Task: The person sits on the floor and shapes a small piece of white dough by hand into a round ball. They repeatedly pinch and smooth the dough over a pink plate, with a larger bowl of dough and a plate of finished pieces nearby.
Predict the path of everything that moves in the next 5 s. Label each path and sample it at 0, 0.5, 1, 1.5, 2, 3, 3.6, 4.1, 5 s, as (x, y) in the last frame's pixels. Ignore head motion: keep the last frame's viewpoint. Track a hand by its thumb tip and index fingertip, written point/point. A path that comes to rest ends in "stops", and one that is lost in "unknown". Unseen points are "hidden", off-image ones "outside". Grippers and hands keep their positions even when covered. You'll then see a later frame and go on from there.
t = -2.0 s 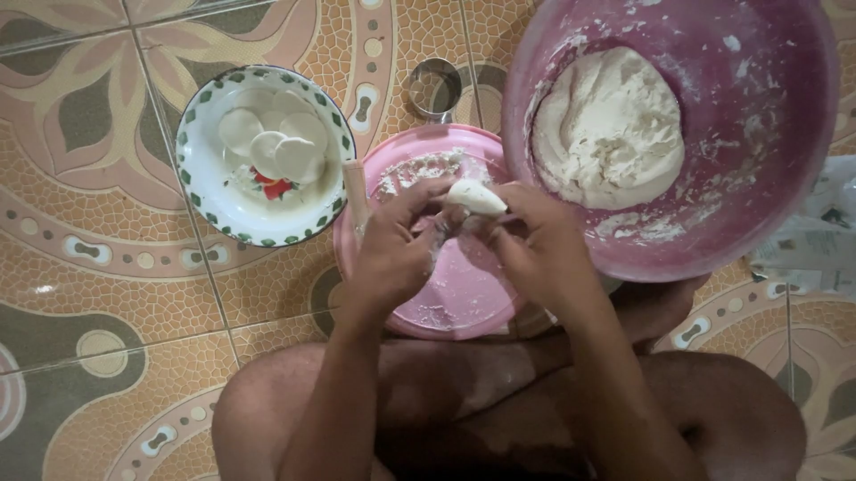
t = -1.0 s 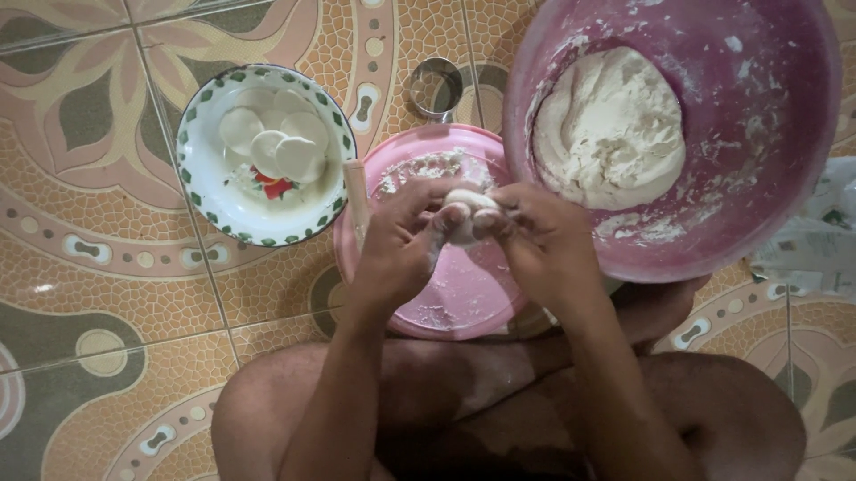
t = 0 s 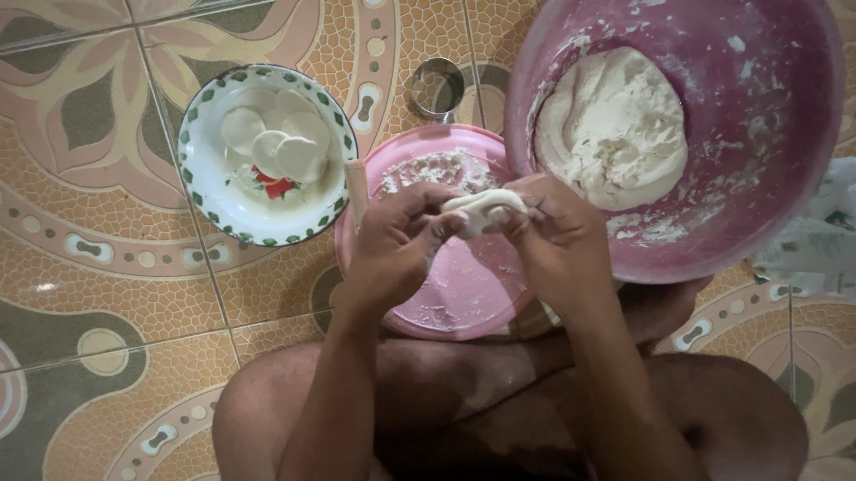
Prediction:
left hand: (466, 219)/(466, 205) (465, 220)/(463, 202) (462, 219)/(455, 202) (466, 231)/(462, 218) (473, 228)/(468, 210) (459, 221)/(459, 205) (474, 224)/(471, 187) (479, 232)/(477, 199) (473, 223)/(470, 211)
right hand: (497, 209)/(494, 204) (473, 225)/(480, 191) (479, 220)/(483, 207) (497, 209)/(495, 193) (498, 209)/(496, 200) (479, 222)/(484, 209) (498, 213)/(497, 209) (497, 215)/(496, 213) (493, 207)/(492, 196)

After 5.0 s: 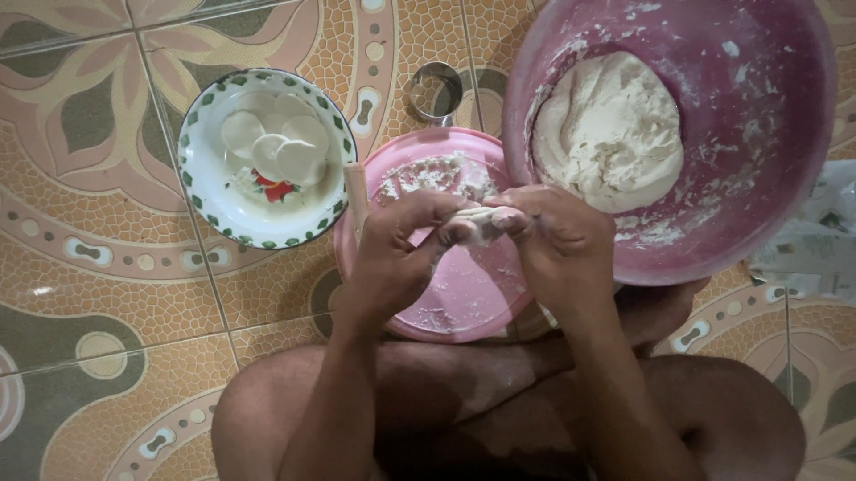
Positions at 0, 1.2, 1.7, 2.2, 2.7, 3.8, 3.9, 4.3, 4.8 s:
small piece of white dough: (479, 219) (468, 203) (474, 208) (477, 190) (472, 193) (477, 200) (473, 212) (467, 220) (463, 221)
left hand: (474, 227)/(471, 214) (463, 218)/(456, 188) (476, 230)/(455, 180) (465, 215)/(466, 217) (466, 224)/(468, 217) (472, 232)/(471, 208) (463, 226)/(466, 204) (461, 225)/(459, 193) (423, 188)/(446, 176)
right hand: (494, 211)/(493, 200) (484, 230)/(480, 221) (490, 216)/(484, 217) (482, 214)/(469, 196) (491, 216)/(488, 205) (497, 208)/(495, 208) (487, 215)/(488, 189) (491, 221)/(482, 204) (489, 222)/(479, 215)

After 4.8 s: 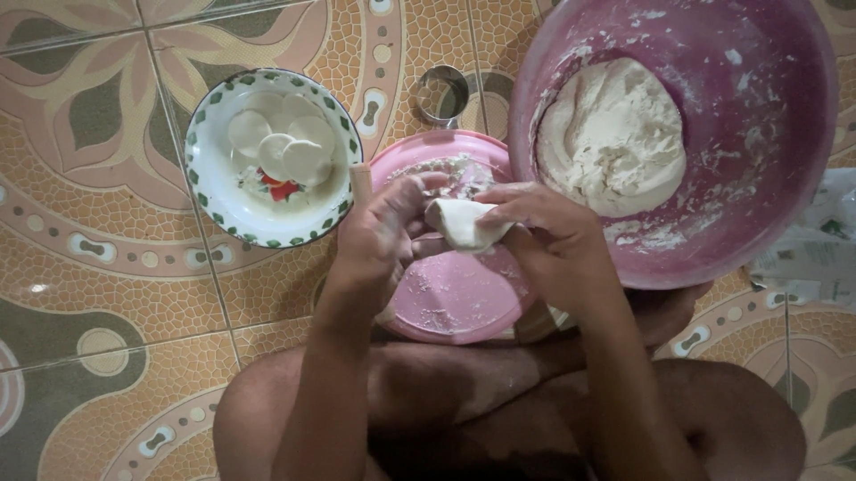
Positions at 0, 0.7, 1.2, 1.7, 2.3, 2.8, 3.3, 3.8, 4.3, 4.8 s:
small piece of white dough: (467, 223) (473, 208) (469, 205) (470, 210) (463, 211) (473, 208) (477, 212) (478, 215) (475, 215) (463, 206)
left hand: (427, 190)/(450, 179) (459, 216)/(451, 194) (433, 195)/(430, 172) (463, 218)/(461, 194) (478, 223)/(471, 200) (472, 225)/(468, 201) (472, 220)/(474, 195) (472, 225)/(470, 213) (466, 223)/(468, 212) (440, 208)/(361, 163)
right hand: (493, 224)/(483, 218) (485, 227)/(497, 188) (462, 237)/(483, 184) (475, 228)/(499, 145) (469, 237)/(475, 234) (473, 237)/(473, 239) (487, 218)/(488, 226) (494, 216)/(495, 203) (490, 216)/(491, 204) (458, 253)/(470, 196)

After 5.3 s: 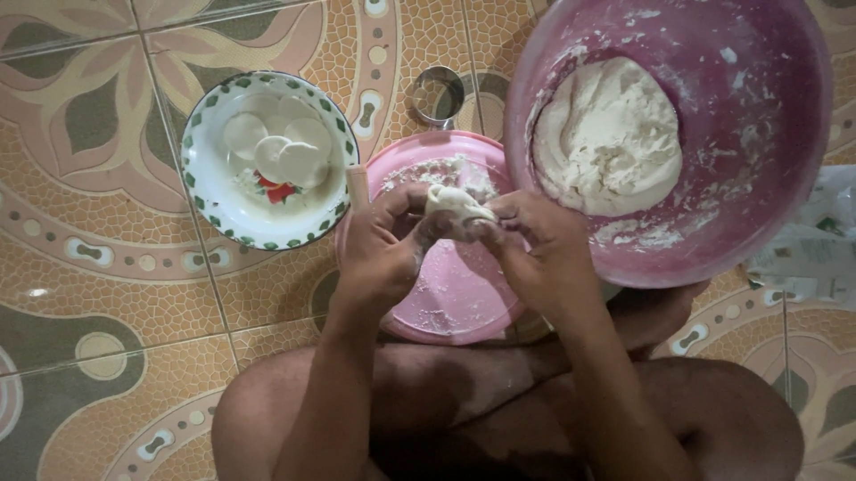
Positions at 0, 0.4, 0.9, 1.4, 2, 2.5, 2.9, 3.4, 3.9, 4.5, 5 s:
small piece of white dough: (457, 207) (458, 216) (463, 218) (469, 212) (461, 222) (467, 217) (465, 210) (476, 212) (479, 213) (469, 221) (470, 215)
left hand: (460, 217)/(454, 199) (462, 220)/(461, 198) (455, 214)/(460, 201) (468, 224)/(468, 208) (452, 226)/(462, 195) (462, 218)/(456, 193) (467, 220)/(458, 195) (455, 207)/(453, 187) (477, 223)/(472, 211) (458, 213)/(458, 196) (461, 212)/(463, 184)
right hand: (477, 224)/(481, 222) (472, 233)/(476, 229) (479, 228)/(483, 226) (475, 231)/(475, 201) (473, 228)/(475, 214) (480, 221)/(473, 215) (473, 231)/(471, 211) (462, 255)/(465, 223) (479, 232)/(474, 217) (484, 234)/(475, 195) (475, 236)/(476, 193)

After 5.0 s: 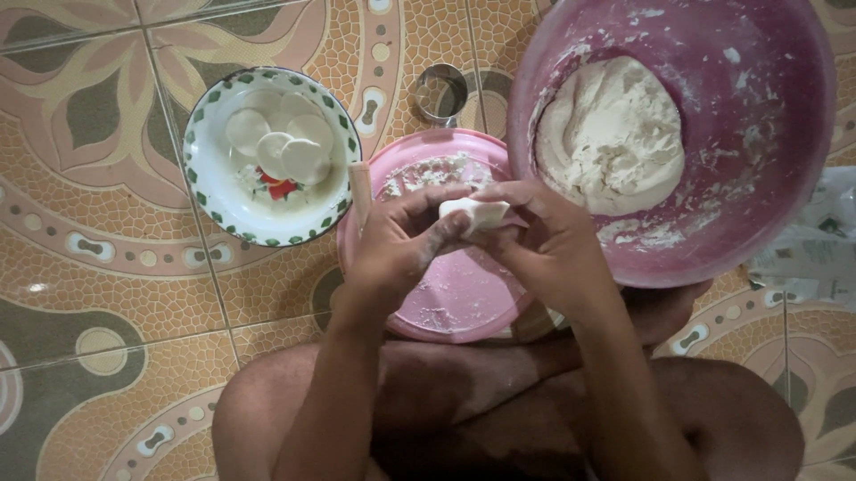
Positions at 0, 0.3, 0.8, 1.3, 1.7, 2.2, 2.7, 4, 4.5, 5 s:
left hand: (465, 211)/(467, 183) (462, 206)/(462, 184) (468, 211)/(462, 188) (478, 224)/(470, 190) (476, 219)/(469, 188) (470, 218)/(466, 187) (464, 215)/(461, 188) (464, 211)/(463, 219) (483, 226)/(479, 196) (476, 234)/(469, 213)
right hand: (478, 235)/(480, 192) (484, 226)/(482, 195) (487, 219)/(483, 216) (505, 202)/(479, 196) (498, 210)/(487, 188) (488, 212)/(484, 189) (487, 219)/(477, 200) (486, 215)/(476, 214) (497, 201)/(493, 192) (484, 213)/(479, 202)

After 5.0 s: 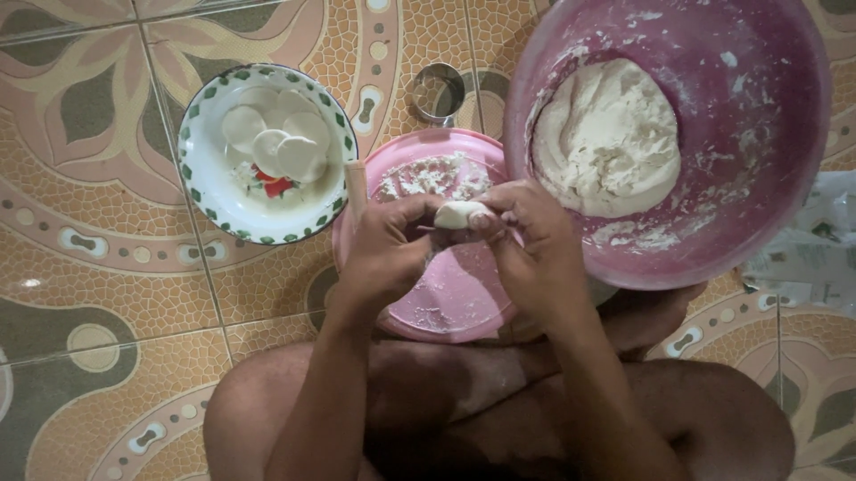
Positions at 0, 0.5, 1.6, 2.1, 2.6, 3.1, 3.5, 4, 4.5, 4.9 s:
small piece of white dough: (461, 215) (468, 212) (479, 207) (473, 210) (464, 214) (471, 219) (477, 221) (486, 199) (481, 208) (474, 218)
left hand: (471, 234)/(464, 213) (465, 227)/(460, 183) (465, 217)/(465, 214) (452, 210)/(457, 205) (455, 207)/(452, 203) (463, 213)/(465, 202) (471, 226)/(461, 225) (477, 220)/(463, 200) (467, 218)/(464, 217) (471, 223)/(468, 197)
right hand: (479, 213)/(474, 202) (482, 215)/(481, 210) (494, 209)/(489, 207) (465, 241)/(473, 212) (466, 235)/(467, 215) (481, 223)/(479, 219) (478, 230)/(486, 201) (494, 212)/(506, 177) (482, 225)/(493, 174) (485, 213)/(486, 207)

